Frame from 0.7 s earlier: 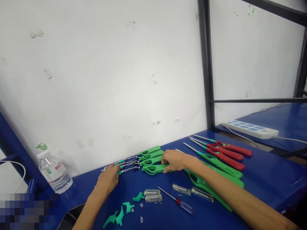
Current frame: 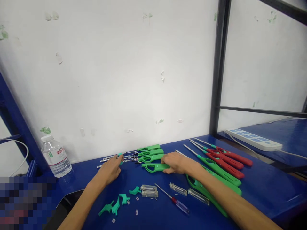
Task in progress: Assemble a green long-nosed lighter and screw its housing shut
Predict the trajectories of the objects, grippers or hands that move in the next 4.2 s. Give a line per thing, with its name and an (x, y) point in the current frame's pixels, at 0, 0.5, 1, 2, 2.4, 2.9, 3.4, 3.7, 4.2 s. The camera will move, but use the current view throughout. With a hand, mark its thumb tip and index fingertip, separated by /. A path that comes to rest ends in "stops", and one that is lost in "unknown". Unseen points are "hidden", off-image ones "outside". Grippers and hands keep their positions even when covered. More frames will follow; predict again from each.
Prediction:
green housing base half: (157, 169) (158, 158) (161, 136) (169, 132) (167, 132) (167, 132) (167, 124) (166, 121) (163, 123)
green housing cover half: (157, 166) (158, 156) (161, 134) (171, 130) (170, 131) (169, 130) (170, 123) (170, 121) (166, 122)
metal nozzle tube with teal collar and wires: (118, 163) (121, 156) (120, 157) (116, 158) (114, 159) (114, 156) (120, 156) (121, 154) (121, 154)
left hand: (123, 168)/(122, 161) (125, 160)/(124, 153) (124, 158)/(123, 152) unknown
right hand: (163, 172)/(162, 165) (162, 163)/(161, 157) (163, 143)/(163, 136) (169, 136)/(171, 132) (168, 137)/(170, 132) (168, 138)/(170, 132) (170, 136)/(171, 131) (169, 136)/(170, 131) (167, 137)/(168, 132)

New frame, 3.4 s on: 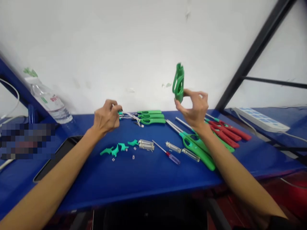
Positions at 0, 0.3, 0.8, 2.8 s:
green housing base half: (177, 83) (178, 79) (173, 81) (147, 173)
green housing cover half: (181, 83) (182, 80) (176, 81) (165, 141)
metal nozzle tube with teal collar and wires: (118, 113) (119, 111) (119, 111) (114, 106)
right hand: (177, 99)/(180, 92) (176, 99)/(179, 92) (173, 100)/(176, 93) (168, 145)/(168, 143)

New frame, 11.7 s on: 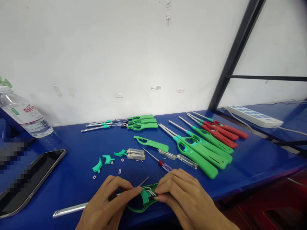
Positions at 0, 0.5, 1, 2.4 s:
left hand: (126, 195)/(141, 189) (125, 194)/(141, 190) (127, 195)/(141, 191) (134, 193)/(137, 193)

